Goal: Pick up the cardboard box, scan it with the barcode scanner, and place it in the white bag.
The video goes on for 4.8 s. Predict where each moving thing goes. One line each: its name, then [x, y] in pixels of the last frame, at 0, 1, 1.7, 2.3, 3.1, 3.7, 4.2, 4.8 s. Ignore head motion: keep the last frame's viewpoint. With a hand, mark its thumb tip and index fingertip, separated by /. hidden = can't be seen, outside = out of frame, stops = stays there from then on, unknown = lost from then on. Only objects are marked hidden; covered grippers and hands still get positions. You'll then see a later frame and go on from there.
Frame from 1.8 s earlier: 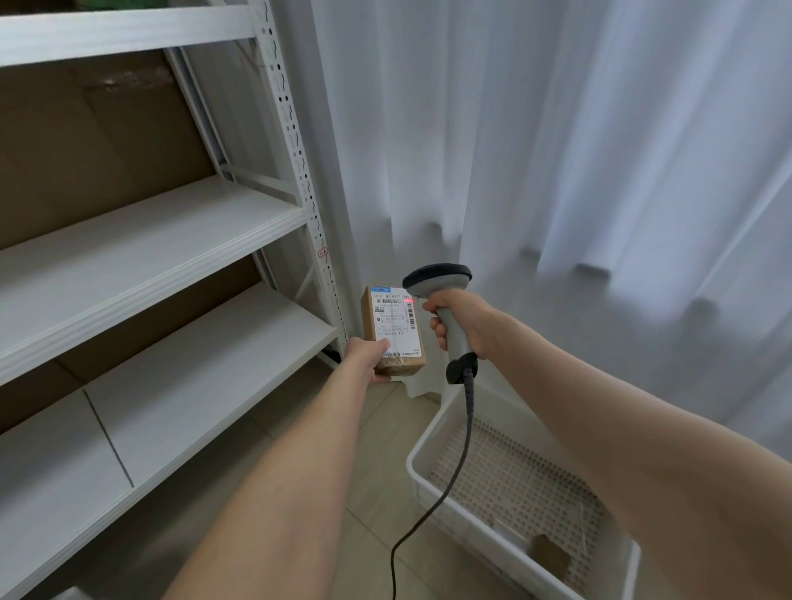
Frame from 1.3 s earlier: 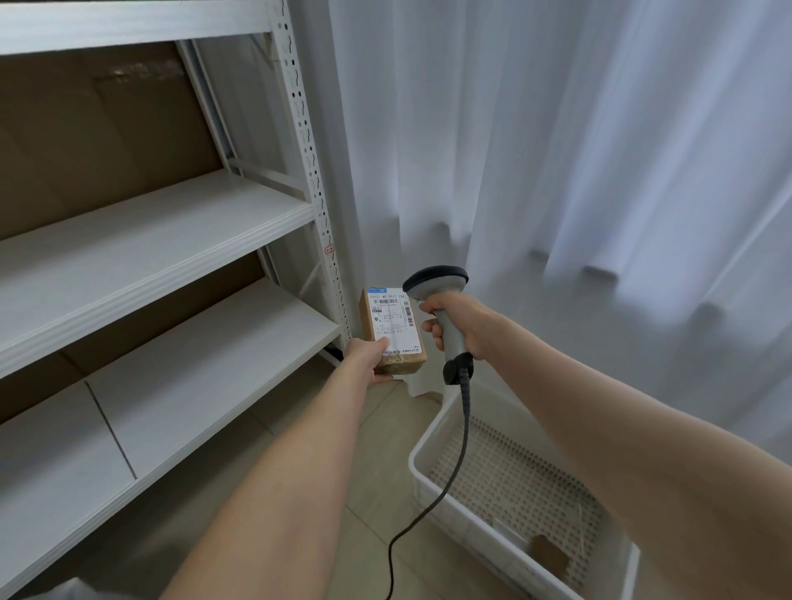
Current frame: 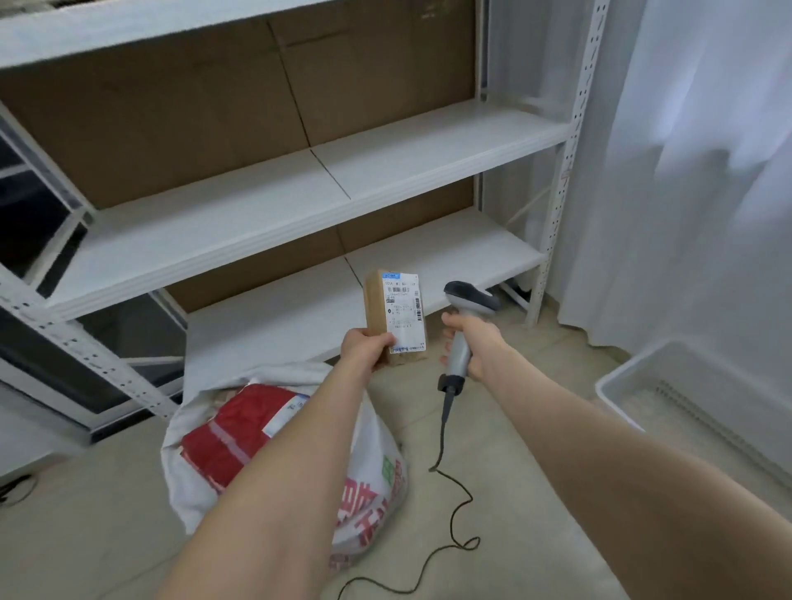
grey corded barcode scanner: [463, 332] [324, 406] [490, 348] [789, 379] outside [772, 538] [780, 454] outside
cardboard box with blue-marked label: [396, 315] [271, 409] [282, 397] hidden hidden hidden hidden hidden
cardboard box with red-marked label: [743, 522] [743, 522] [743, 522] [743, 522] [743, 522] [735, 525] [753, 435] outside
left hand: [393, 341]/[382, 334] [260, 418]/[263, 410] [434, 329]/[441, 324] [716, 333]/[711, 325] outside/[787, 416] [742, 503]/[718, 501] [745, 410]/[729, 427] outside
right hand: [437, 320]/[443, 323] [308, 398]/[318, 401] [477, 326]/[477, 335] [769, 352]/[771, 357] outside [765, 515]/[768, 544] [773, 431]/[758, 444] outside

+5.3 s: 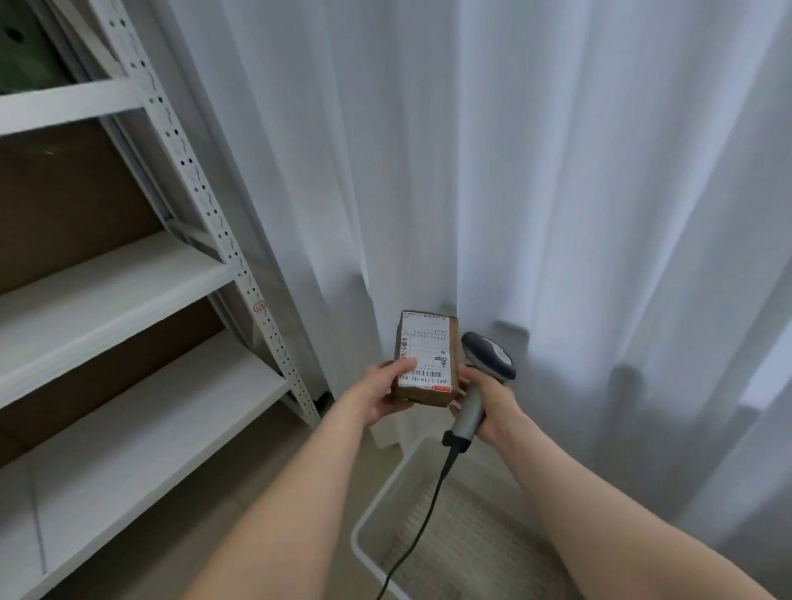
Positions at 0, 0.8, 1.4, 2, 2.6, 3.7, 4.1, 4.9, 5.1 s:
grey corded barcode scanner: [476, 388] [381, 379] [391, 358] [343, 356] [327, 361] [208, 464] outside outside outside
cardboard box with red-marked label: [427, 358] [285, 387] [302, 353] [276, 364] [270, 377] [110, 472] outside outside outside
left hand: [418, 367]/[415, 369] [313, 320]/[316, 314] [316, 353]/[310, 346] [288, 363]/[281, 354] [281, 370]/[276, 363] [109, 464]/[123, 473] outside outside outside
right hand: [453, 372]/[456, 373] [342, 364]/[349, 364] [365, 336]/[370, 342] [315, 350]/[316, 352] [300, 356]/[300, 359] [148, 454]/[190, 451] outside outside outside

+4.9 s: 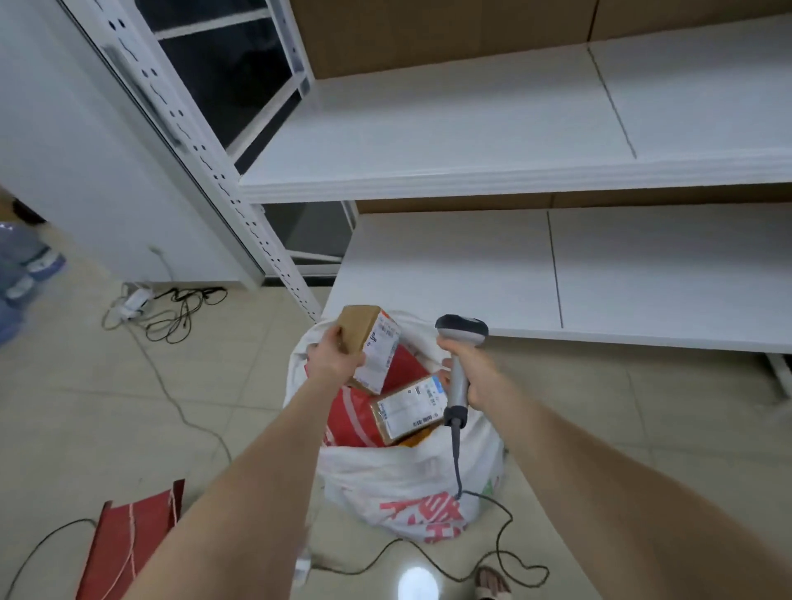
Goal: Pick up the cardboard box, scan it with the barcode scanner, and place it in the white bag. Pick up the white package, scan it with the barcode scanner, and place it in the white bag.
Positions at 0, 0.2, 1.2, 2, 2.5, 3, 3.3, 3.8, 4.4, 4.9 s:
grey corded barcode scanner: [459, 366] [445, 371] [429, 395] outside outside outside outside outside outside hidden
cardboard box with red-marked label: [370, 348] [376, 352] [381, 375] hidden hidden hidden hidden hidden hidden hidden
left hand: [369, 358]/[344, 326] [361, 363]/[356, 322] [380, 370]/[372, 338] outside outside outside outside outside outside unknown
right hand: [432, 341]/[441, 353] [420, 345]/[432, 358] [415, 373]/[419, 379] outside outside outside outside outside outside outside

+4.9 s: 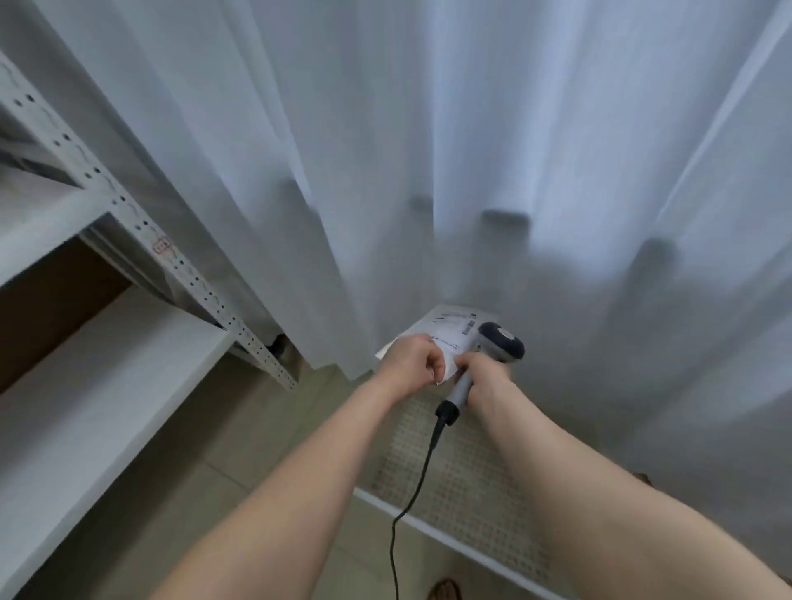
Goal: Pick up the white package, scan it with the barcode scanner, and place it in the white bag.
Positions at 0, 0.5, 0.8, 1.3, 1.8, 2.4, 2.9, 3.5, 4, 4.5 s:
grey corded barcode scanner: [479, 369] [423, 366] [316, 382] [137, 428] [45, 514] outside outside outside outside outside
white plastic mailer package: [439, 339] [325, 359] [130, 397] outside outside outside outside outside outside outside
left hand: [426, 374]/[436, 380] [316, 349]/[259, 345] [172, 393]/[175, 376] outside outside outside outside outside outside outside
right hand: [449, 361]/[463, 357] [375, 391]/[387, 362] [270, 403]/[280, 371] [77, 455]/[110, 407] [21, 530]/[3, 518] outside outside outside outside outside

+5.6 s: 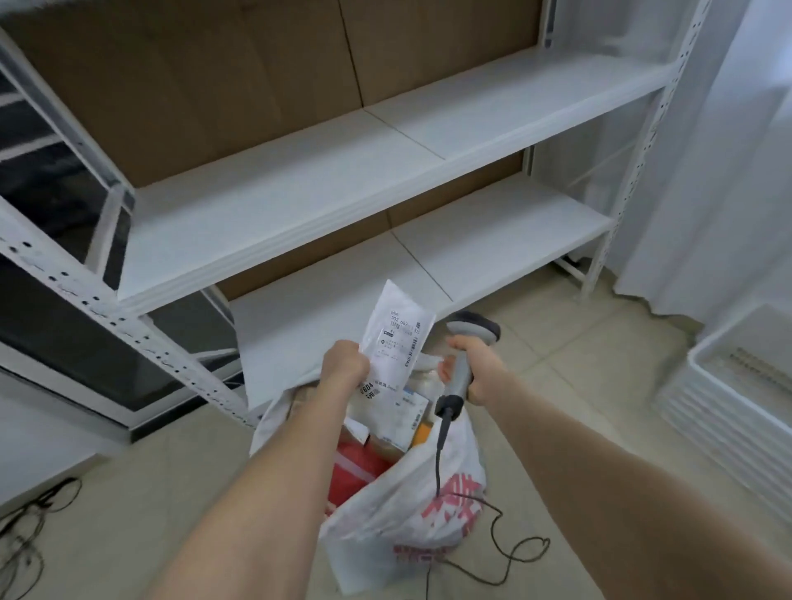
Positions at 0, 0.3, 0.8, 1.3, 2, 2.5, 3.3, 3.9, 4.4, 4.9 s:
grey corded barcode scanner: [463, 362] [443, 406] [438, 411] [399, 394] [397, 405] [450, 367] [445, 374] [426, 381] [422, 388] [414, 411]
white plastic mailer package: [391, 353] [387, 397] [411, 411] [383, 419] [452, 349] stops
white woven bag with red print: [377, 470] [377, 470] [377, 470] [377, 470] [401, 472] [408, 454] [413, 440] [413, 431] [413, 432] [421, 430]
left hand: [357, 366]/[367, 361] [362, 390]/[376, 379] [407, 400]/[410, 400] [381, 405]/[384, 403] [294, 397]/[292, 405] [315, 315]/[319, 327] [328, 367]/[311, 371] unknown
right hand: [440, 344]/[443, 353] [428, 395]/[435, 402] [429, 407]/[430, 403] [386, 385]/[395, 390] [379, 393]/[397, 403] [444, 358]/[440, 360] [434, 367]/[437, 372] [412, 375]/[422, 379] [414, 386]/[419, 386] [400, 408]/[409, 406]

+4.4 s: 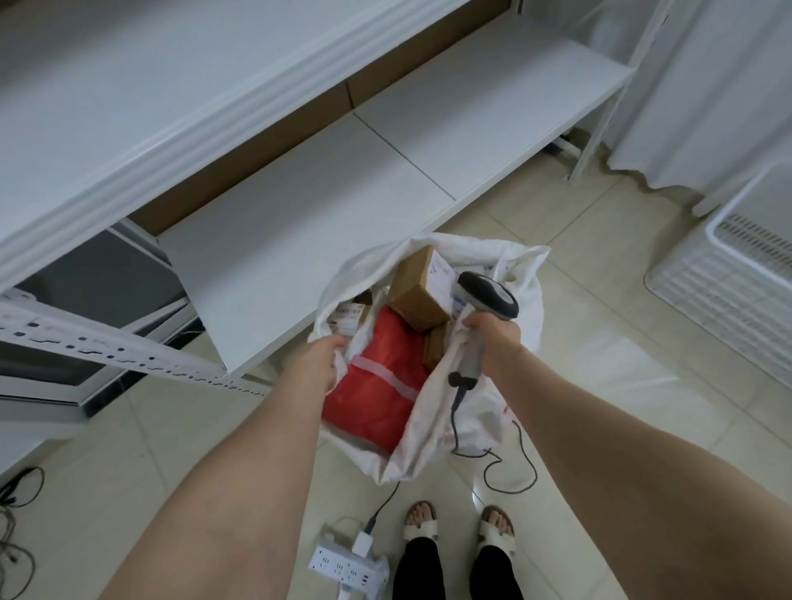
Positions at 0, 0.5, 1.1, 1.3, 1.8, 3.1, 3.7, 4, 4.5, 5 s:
grey corded barcode scanner: [478, 327] [475, 359] [500, 336] [495, 351] [503, 281] [517, 263] [545, 248] [543, 232] [535, 255] [491, 248]
white plastic mailer package: [501, 267] [501, 267] [501, 267] [501, 267] [501, 267] [501, 267] [501, 267] [479, 276] [476, 283] hidden
white woven bag with red print: [423, 356] [436, 358] [442, 357] [448, 357] [458, 364] [451, 328] [441, 290] [426, 294] [423, 301] [412, 335]
left hand: [350, 338]/[351, 346] [340, 341]/[354, 356] [350, 287]/[341, 293] [318, 254]/[314, 264] [337, 299]/[296, 265] [466, 213]/[465, 211] [403, 135]/[389, 135] [518, 237]/[498, 247] [498, 234]/[500, 241] [327, 346]/[255, 349]
right hand: [465, 325]/[473, 325] [455, 358]/[466, 354] [480, 336]/[487, 330] [467, 343]/[489, 345] [484, 279]/[500, 281] [504, 252]/[502, 257] [534, 239]/[532, 240] [535, 221]/[529, 221] [523, 234]/[517, 244] [475, 235]/[488, 241]

